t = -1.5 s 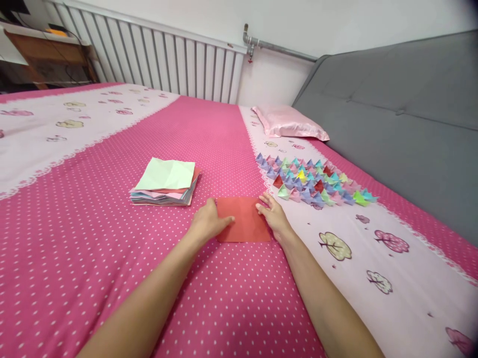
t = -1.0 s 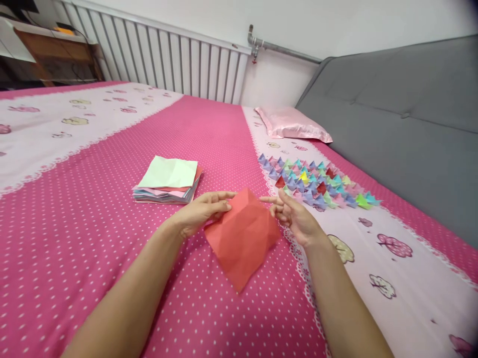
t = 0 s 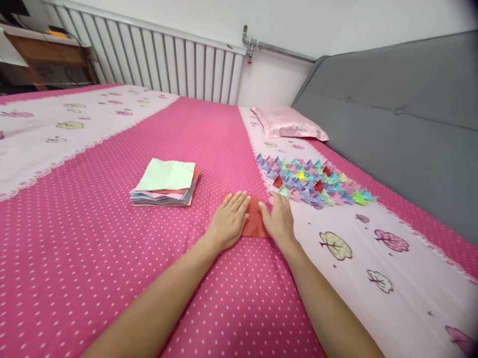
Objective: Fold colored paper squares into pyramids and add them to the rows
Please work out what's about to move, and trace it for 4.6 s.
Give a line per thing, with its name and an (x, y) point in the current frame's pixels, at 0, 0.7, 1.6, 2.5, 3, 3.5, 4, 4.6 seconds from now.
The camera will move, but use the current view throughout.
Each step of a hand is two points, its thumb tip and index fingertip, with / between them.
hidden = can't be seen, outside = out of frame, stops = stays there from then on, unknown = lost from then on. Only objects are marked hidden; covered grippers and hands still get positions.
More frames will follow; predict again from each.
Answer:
red origami paper: (252, 218) (239, 215) (241, 215) (246, 216) (248, 210) (246, 197) (239, 194) (235, 200)
left hand: (248, 214)/(250, 199) (244, 220)/(241, 204) (233, 209)/(221, 193) (217, 221)/(229, 204) (223, 219)/(231, 205) (232, 201)/(228, 199) (228, 195)/(223, 189) (232, 194)/(237, 193)
right hand: (260, 204)/(264, 193) (238, 213)/(245, 199) (247, 213)/(259, 201) (269, 221)/(260, 205) (266, 207)/(263, 203) (262, 201)/(267, 201) (253, 208)/(254, 202) (247, 213)/(249, 203)

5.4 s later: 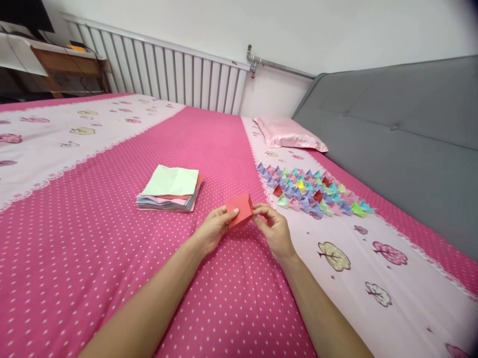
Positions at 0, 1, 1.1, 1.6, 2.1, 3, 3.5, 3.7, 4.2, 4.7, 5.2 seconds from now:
red origami paper: (240, 210) (251, 218) (252, 218) (255, 223) (257, 227) (252, 217) (252, 214) (254, 215) (255, 215) (251, 210) (249, 210)
left hand: (241, 210)/(242, 210) (252, 223)/(248, 212) (251, 220)/(250, 216) (254, 229)/(249, 238) (256, 232)/(246, 243) (251, 220)/(251, 228) (250, 218)/(251, 229) (251, 219)/(251, 231) (253, 222)/(254, 232) (247, 218)/(249, 228) (240, 221)/(242, 229)
right hand: (254, 216)/(253, 214) (255, 215)/(258, 208) (256, 213)/(258, 208) (260, 212)/(261, 206) (262, 211)/(263, 211) (256, 214)/(256, 204) (260, 211)/(257, 210) (264, 208)/(263, 212) (269, 207)/(265, 211) (264, 208)/(269, 194) (257, 218)/(253, 206)

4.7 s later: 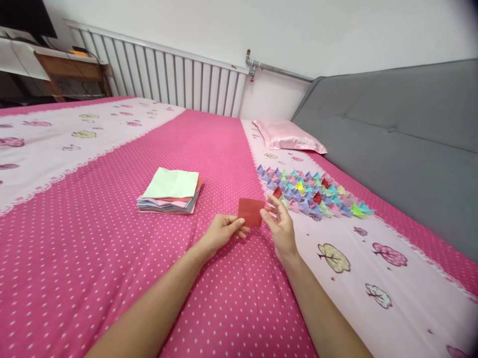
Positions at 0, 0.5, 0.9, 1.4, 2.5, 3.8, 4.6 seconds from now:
red origami paper: (251, 212) (249, 212) (252, 214) (241, 211) (240, 204) (234, 200) (251, 217)
left hand: (247, 220)/(250, 230) (240, 223)/(243, 230) (250, 229)/(255, 216) (234, 206)/(241, 205) (245, 216)/(238, 218) (233, 213)/(223, 213) (230, 218)/(238, 212)
right hand: (264, 210)/(269, 196) (257, 219)/(253, 208) (253, 220)/(254, 219) (250, 223)/(246, 219) (256, 214)/(264, 206) (262, 217)/(265, 208) (258, 223)/(255, 202)

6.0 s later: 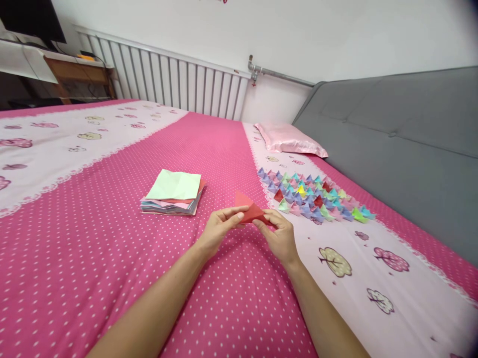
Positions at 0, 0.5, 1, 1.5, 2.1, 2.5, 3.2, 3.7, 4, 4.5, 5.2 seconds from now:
red origami paper: (248, 208) (247, 208) (250, 214) (247, 211) (240, 198) (256, 221) (257, 225) (258, 229) (259, 229) (258, 230) (254, 224)
left hand: (246, 218)/(249, 208) (248, 218)/(232, 193) (252, 225)/(251, 223) (250, 224)/(248, 225) (238, 210)/(234, 206) (245, 217)/(246, 219) (247, 219)/(246, 213) (249, 221)/(248, 217) (248, 223)/(247, 219) (249, 223)/(248, 219) (244, 217)/(245, 213)
right hand: (255, 220)/(253, 218) (258, 218)/(269, 208) (251, 223)/(251, 217) (270, 214)/(269, 217) (277, 213)/(275, 215) (279, 209)/(268, 205) (265, 217)/(263, 208) (261, 217)/(260, 212) (275, 212)/(268, 218) (276, 212)/(272, 214) (257, 218)/(254, 212)

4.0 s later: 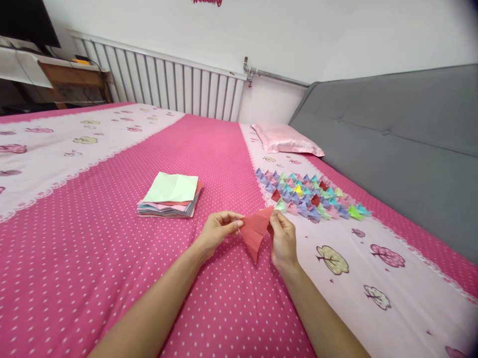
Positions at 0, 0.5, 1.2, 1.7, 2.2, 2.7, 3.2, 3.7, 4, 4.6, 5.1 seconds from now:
red origami paper: (255, 230) (255, 230) (251, 224) (260, 228) (253, 235) (246, 231) (246, 240) stops
left hand: (245, 223)/(244, 220) (246, 223)/(245, 220) (241, 218)/(242, 214) (252, 222)/(251, 217) (251, 233)/(252, 209) (240, 233)/(248, 217) (242, 240)/(244, 240) (239, 245)/(239, 226) (244, 250)/(240, 226) (237, 243)/(242, 234) (236, 242)/(243, 237)
right hand: (271, 213)/(264, 219) (272, 212)/(268, 214) (253, 219)/(251, 213) (250, 224)/(261, 210) (255, 228)/(250, 213) (256, 235)/(244, 222) (250, 237)/(245, 227) (247, 248)/(243, 224) (244, 254)/(244, 224) (255, 251)/(250, 233) (257, 248)/(249, 235)

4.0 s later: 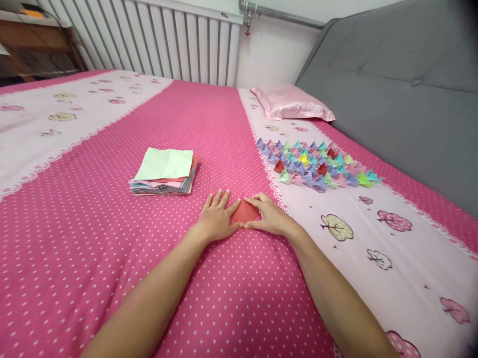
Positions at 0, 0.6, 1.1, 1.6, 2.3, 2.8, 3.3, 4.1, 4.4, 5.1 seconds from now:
red origami paper: (245, 213) (245, 212) (246, 212) (247, 212) (246, 211) (244, 210) (245, 211) (245, 210) (241, 203) (240, 196)
left hand: (243, 224)/(238, 200) (235, 217)/(240, 208) (235, 216)/(241, 211) (237, 211)/(240, 212) (237, 214)/(241, 211) (231, 206)/(228, 209) (240, 209)/(237, 208) (224, 209)/(237, 206) (221, 212)/(237, 202) (244, 202)/(243, 199)
right hand: (244, 227)/(242, 197) (255, 224)/(248, 207) (256, 220)/(248, 209) (255, 220)/(249, 208) (255, 215)/(249, 210) (252, 209)/(252, 204) (246, 210)/(247, 208) (264, 212)/(247, 203) (254, 203)/(247, 199) (245, 201)/(248, 181)

